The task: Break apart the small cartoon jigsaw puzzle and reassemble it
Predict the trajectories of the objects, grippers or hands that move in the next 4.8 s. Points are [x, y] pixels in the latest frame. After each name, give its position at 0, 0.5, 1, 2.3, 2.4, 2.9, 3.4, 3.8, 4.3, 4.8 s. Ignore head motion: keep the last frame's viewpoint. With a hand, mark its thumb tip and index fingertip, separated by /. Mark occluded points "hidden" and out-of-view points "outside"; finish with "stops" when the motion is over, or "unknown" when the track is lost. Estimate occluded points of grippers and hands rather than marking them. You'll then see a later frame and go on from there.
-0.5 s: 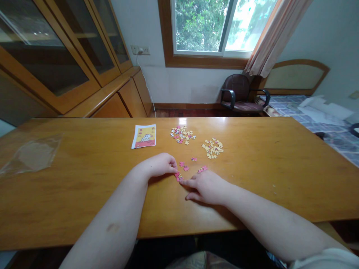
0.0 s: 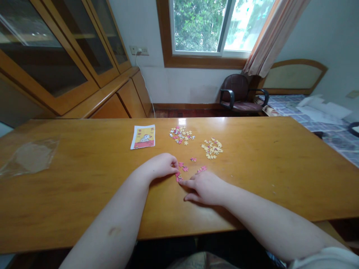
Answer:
pink puzzle piece: hidden hidden hidden [208, 192] [208, 193] [199, 158] [197, 162] [197, 162] hidden hidden
pink puzzle piece: [185, 169] [185, 169] [185, 169] hidden hidden hidden [185, 161] [187, 158] stops
left hand: [176, 172]/[176, 173] [176, 173]/[176, 174] [177, 172]/[176, 172] [183, 164]/[187, 165] [183, 163]/[187, 165] [183, 162]/[187, 163] [180, 160]/[184, 162] [180, 161]/[186, 160] [183, 158]/[185, 159] [183, 158]/[185, 159]
right hand: [185, 201]/[180, 183] [184, 201]/[180, 183] [182, 198]/[181, 182] [206, 193]/[208, 183] [208, 194]/[209, 184] [200, 163]/[200, 162] [197, 167]/[198, 165] [195, 166]/[197, 163] [194, 160]/[193, 160] [197, 161]/[191, 161]

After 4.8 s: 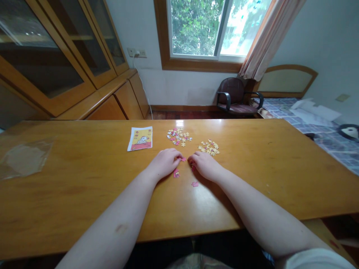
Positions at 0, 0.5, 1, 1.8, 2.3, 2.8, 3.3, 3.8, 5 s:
pink edge puzzle piece: [195, 184] [195, 184] [195, 184] [195, 184] [195, 184] [195, 184] [193, 174] stops
left hand: [181, 160]/[183, 160] [186, 160]/[188, 157] [180, 162]/[180, 163] [177, 166]/[177, 167] [176, 167]/[176, 167] [177, 170]/[177, 167] [175, 168]/[175, 166] [182, 159]/[185, 156] [190, 166]/[189, 160]
right hand: [194, 163]/[189, 162] [190, 160]/[192, 157] [185, 174]/[184, 169] [180, 194]/[176, 176] [179, 194]/[176, 176] [198, 178]/[197, 173] [195, 175]/[193, 175] [198, 165]/[195, 165] [195, 160]/[197, 165]

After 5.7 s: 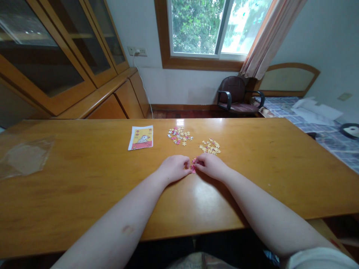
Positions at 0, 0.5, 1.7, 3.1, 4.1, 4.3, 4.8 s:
left hand: [192, 171]/[187, 169] [193, 170]/[189, 170] [188, 176]/[195, 172] [180, 157]/[181, 159] [192, 163]/[191, 158] [191, 162]/[191, 158] [189, 165]/[188, 163]
right hand: [196, 165]/[198, 169] [194, 167]/[196, 168] [195, 163]/[196, 165] [199, 158]/[194, 158] [193, 159]/[194, 160] [193, 159]/[195, 160] [195, 166]/[196, 160]

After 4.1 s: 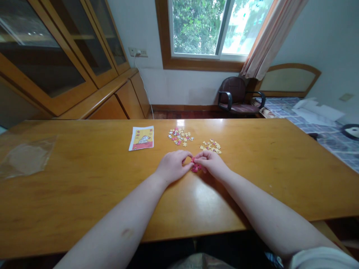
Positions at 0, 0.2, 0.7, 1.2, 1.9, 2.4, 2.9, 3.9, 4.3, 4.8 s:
left hand: [192, 163]/[192, 158] [192, 162]/[192, 158] [190, 166]/[189, 164] [190, 171]/[189, 169] [190, 169]/[189, 169] [192, 169]/[190, 169] [188, 167]/[189, 167] [188, 168]/[187, 167] [186, 170]/[183, 169] [185, 170]/[183, 169]
right hand: [193, 160]/[195, 161] [193, 160]/[196, 160] [196, 166]/[197, 161] [195, 169]/[195, 164] [199, 164]/[196, 163] [203, 167]/[200, 166] [205, 169]/[203, 169] [195, 168]/[197, 165] [193, 169]/[195, 164] [194, 174]/[190, 172]

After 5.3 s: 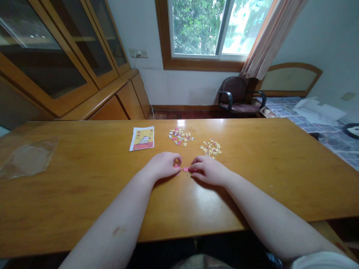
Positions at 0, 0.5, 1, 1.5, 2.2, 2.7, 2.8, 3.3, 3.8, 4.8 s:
pink puzzle piece: hidden [180, 158] [180, 159] [180, 158] [186, 159] [191, 160] [191, 160] [187, 167] hidden hidden
left hand: [179, 168]/[180, 166] [176, 171]/[177, 165] [181, 158]/[180, 156] [180, 158]/[181, 158] [181, 154]/[184, 152] [193, 160]/[188, 159] [192, 161]/[187, 159] [176, 162]/[175, 157] [177, 169]/[175, 165] [178, 169]/[176, 166]
right hand: [193, 175]/[189, 172] [193, 177]/[188, 173] [192, 177]/[187, 171] [191, 175]/[188, 171] [193, 166]/[191, 165] [193, 164]/[194, 162] [193, 163]/[193, 162] [190, 168]/[190, 167] [185, 174]/[186, 173] [186, 174]/[187, 173]

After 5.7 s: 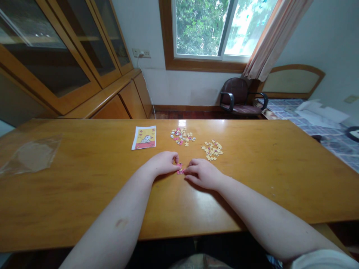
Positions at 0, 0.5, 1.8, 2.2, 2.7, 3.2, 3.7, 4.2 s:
pink corner puzzle piece with white marking: [179, 172] [179, 171] hidden hidden [180, 172] [182, 175] [185, 181] [186, 182]
pink puzzle piece: [180, 167] [180, 167] hidden hidden [179, 167] [181, 170] [184, 177] [185, 177]
pink edge puzzle piece: [190, 170] [190, 170] [191, 170] [191, 170] [192, 171] [193, 175] [196, 182] [197, 182]
pink patterned puzzle piece: hidden hidden hidden hidden [198, 167] [200, 172] [203, 178] [205, 179]
left hand: [180, 168]/[177, 165] [180, 167]/[177, 164] [184, 172]/[181, 167] [182, 170]/[181, 168] [179, 175]/[177, 164] [180, 177]/[180, 167] [185, 186]/[184, 174] [186, 169]/[182, 167]
right hand: [186, 178]/[184, 174] [189, 172]/[189, 171] [190, 173]/[187, 172] [191, 173]/[188, 172] [201, 173]/[198, 162] [202, 177]/[200, 168] [207, 183]/[205, 174] [219, 151]/[216, 150]

